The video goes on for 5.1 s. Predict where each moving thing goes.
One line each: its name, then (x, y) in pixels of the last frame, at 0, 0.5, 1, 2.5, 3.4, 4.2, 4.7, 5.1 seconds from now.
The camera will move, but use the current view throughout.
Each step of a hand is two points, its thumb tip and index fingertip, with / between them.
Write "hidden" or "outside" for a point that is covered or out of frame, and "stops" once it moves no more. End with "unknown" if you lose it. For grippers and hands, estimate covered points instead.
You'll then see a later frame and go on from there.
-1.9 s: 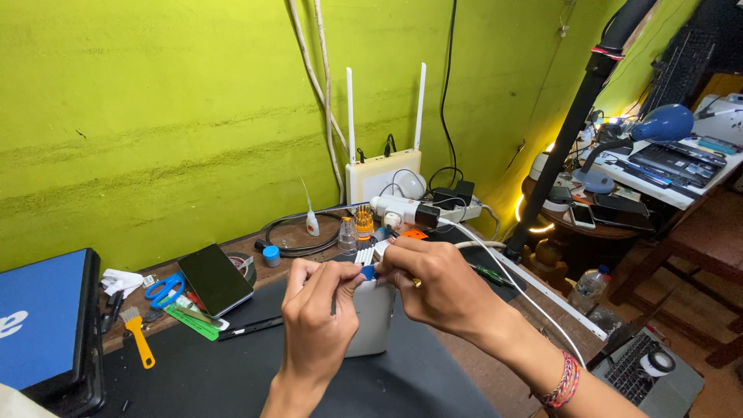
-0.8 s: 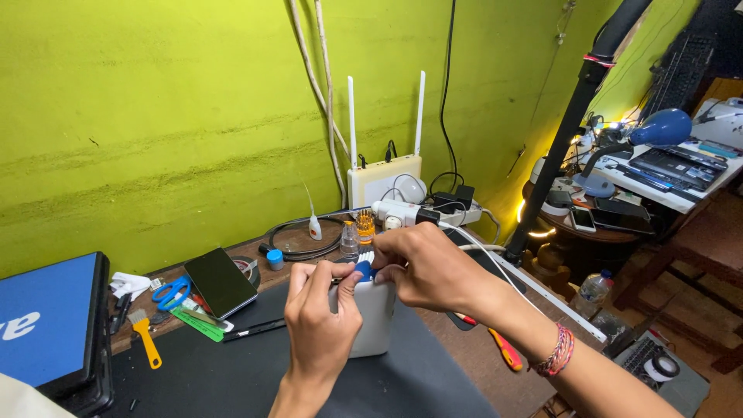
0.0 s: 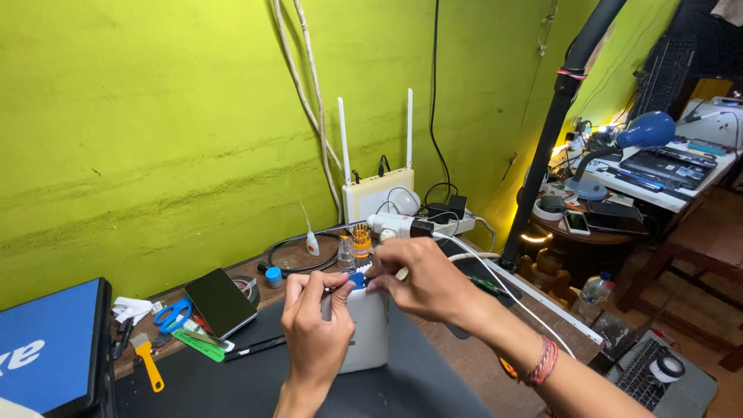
blue plastic pry pick: (365, 280) (367, 277) (368, 272) (371, 275) (372, 276) (380, 278) (378, 286) (376, 285)
right hand: (375, 280)/(381, 284) (373, 280)/(378, 281) (369, 281)/(377, 277) (385, 278)/(387, 282) (375, 281)/(385, 279) (400, 275)/(398, 282) (388, 283)/(391, 285) (387, 281)/(393, 283)

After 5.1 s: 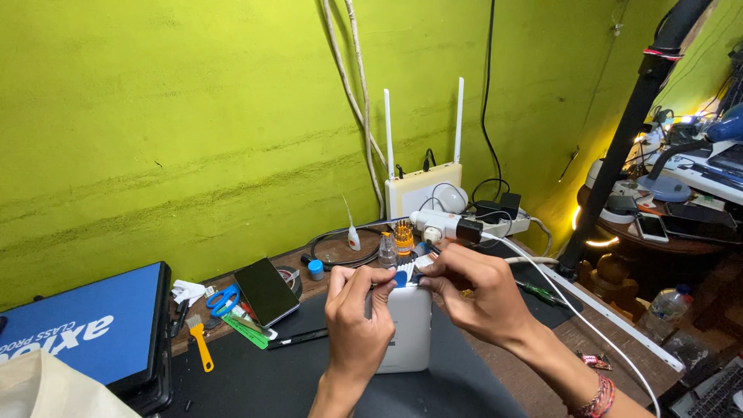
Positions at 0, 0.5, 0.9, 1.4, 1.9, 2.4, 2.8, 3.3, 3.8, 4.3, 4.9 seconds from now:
blue plastic pry pick: (401, 279) (399, 279) (400, 280) (398, 279) (401, 280) (405, 281) (418, 281) (425, 290) (421, 305) (417, 296) (396, 279)
left hand: (391, 277)/(390, 279) (389, 276)/(389, 279) (390, 278)/(390, 281) (388, 276)/(388, 276) (390, 277)/(391, 279) (395, 280)/(393, 277) (410, 286)/(407, 286) (409, 302)/(417, 313) (407, 307)/(419, 296) (419, 299)/(409, 281) (388, 280)/(389, 264)
right hand: (426, 279)/(433, 281) (429, 281)/(423, 286) (437, 276)/(429, 289) (439, 270)/(426, 283) (427, 272)/(421, 277) (422, 278)/(420, 280) (425, 271)/(418, 276) (419, 271)/(427, 271) (418, 279)/(428, 281) (415, 277)/(422, 282) (414, 278)/(430, 285)

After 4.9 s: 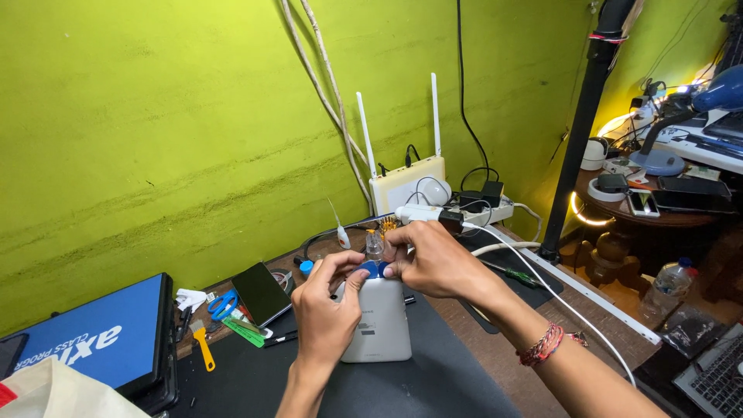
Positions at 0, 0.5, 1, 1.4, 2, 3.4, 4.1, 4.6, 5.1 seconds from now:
silver tablet: (369, 319) (368, 321) (367, 319) (365, 319) (364, 320) (350, 321) (351, 323) (357, 322) (357, 322)
left hand: (363, 271)/(362, 257) (369, 272)/(368, 266) (375, 276)/(370, 278) (365, 273)/(357, 270) (361, 271)/(357, 271) (358, 272)/(355, 274) (358, 270)/(368, 270) (365, 276)/(363, 271) (365, 279)/(375, 277)
right hand: (389, 269)/(401, 274) (386, 268)/(400, 272) (386, 269)/(397, 272) (387, 267)/(395, 273) (400, 266)/(397, 272) (406, 268)/(399, 271) (394, 262)/(393, 270) (388, 265)/(395, 270) (384, 260)/(384, 265)

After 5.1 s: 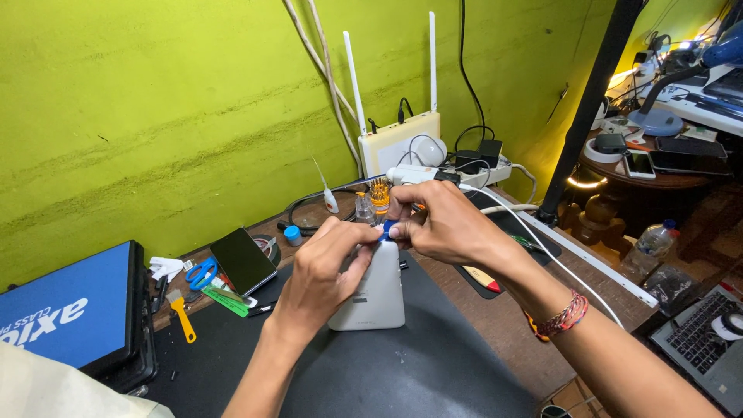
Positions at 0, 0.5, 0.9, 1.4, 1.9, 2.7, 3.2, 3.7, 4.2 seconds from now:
blue plastic pry pick: (390, 228) (390, 230) (391, 230) (393, 238) (387, 241) (389, 248) (396, 249) stops
left hand: (372, 242)/(384, 240) (372, 243)/(382, 246) (372, 237)/(375, 235) (371, 236)/(377, 236) (366, 239)/(371, 238) (355, 243)/(365, 235) stops
right hand: (391, 222)/(392, 228) (390, 225)/(389, 228) (390, 234)/(391, 234) (400, 239)/(398, 233) (391, 242)/(393, 242) (400, 250)/(402, 253) (396, 251)/(405, 252) (392, 256)/(402, 255) (390, 257)/(399, 254)

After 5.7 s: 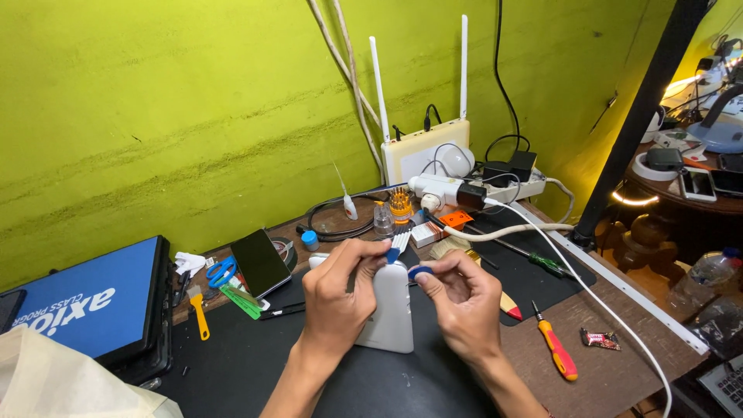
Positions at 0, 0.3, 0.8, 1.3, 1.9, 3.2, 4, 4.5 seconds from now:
silver tablet: (371, 305) (371, 308) (370, 318) (364, 320) (362, 315) (367, 316) (370, 308) (371, 307)
blue plastic pry pick: (392, 255) (395, 256) hidden hidden (377, 286) hidden (378, 261) (367, 261)
blue plastic pry pick: (419, 273) (427, 266) (403, 266) hidden hidden hidden hidden hidden
left hand: (377, 254)/(385, 248) (380, 251)/(383, 255) (374, 259)/(389, 269) (372, 269)/(389, 292) (385, 295)/(390, 286) (382, 268)/(385, 296) (364, 255)/(373, 254) (380, 265)/(381, 254)
right hand: (418, 276)/(427, 276) (426, 268)/(435, 269) (411, 265)/(400, 260) (404, 266)/(394, 275) (405, 268)/(398, 275) (406, 265)/(393, 273) (388, 293)/(384, 287) (390, 289)/(383, 282)

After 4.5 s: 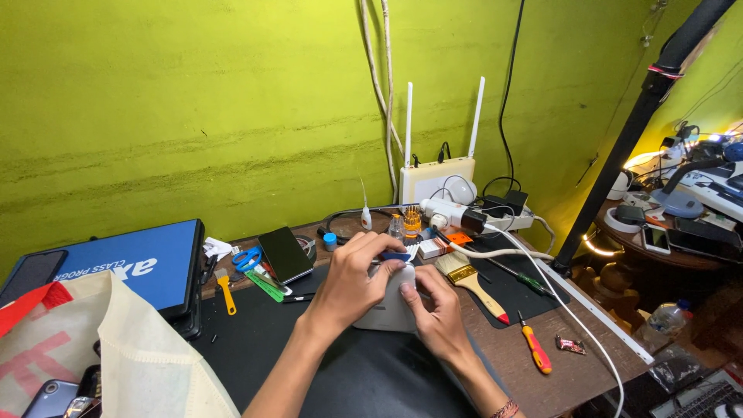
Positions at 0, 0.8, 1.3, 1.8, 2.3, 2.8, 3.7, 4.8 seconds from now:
silver tablet: (385, 297) (387, 306) (390, 312) (380, 294) (372, 288) (362, 285) (359, 280) (361, 277)
blue plastic pry pick: (389, 257) (407, 284) (418, 302) (421, 252) (401, 239) (374, 224) (356, 220) (346, 221)
blue plastic pry pick: hidden (403, 279) (405, 285) (429, 247) (401, 256) (380, 248) (376, 256) (378, 264)
left hand: (399, 261)/(402, 252) (372, 319)/(368, 306) (376, 320)/(377, 321) (373, 286)/(373, 296) (383, 266)/(378, 271) (376, 256)/(369, 243) (368, 291)/(368, 250) (362, 286)/(367, 266)
right hand: (403, 284)/(395, 280) (417, 295)/(398, 267) (419, 307)/(402, 272) (394, 288)/(422, 245) (370, 301)/(394, 254) (370, 290)/(373, 248) (369, 290)/(370, 258) (374, 289)/(371, 268)

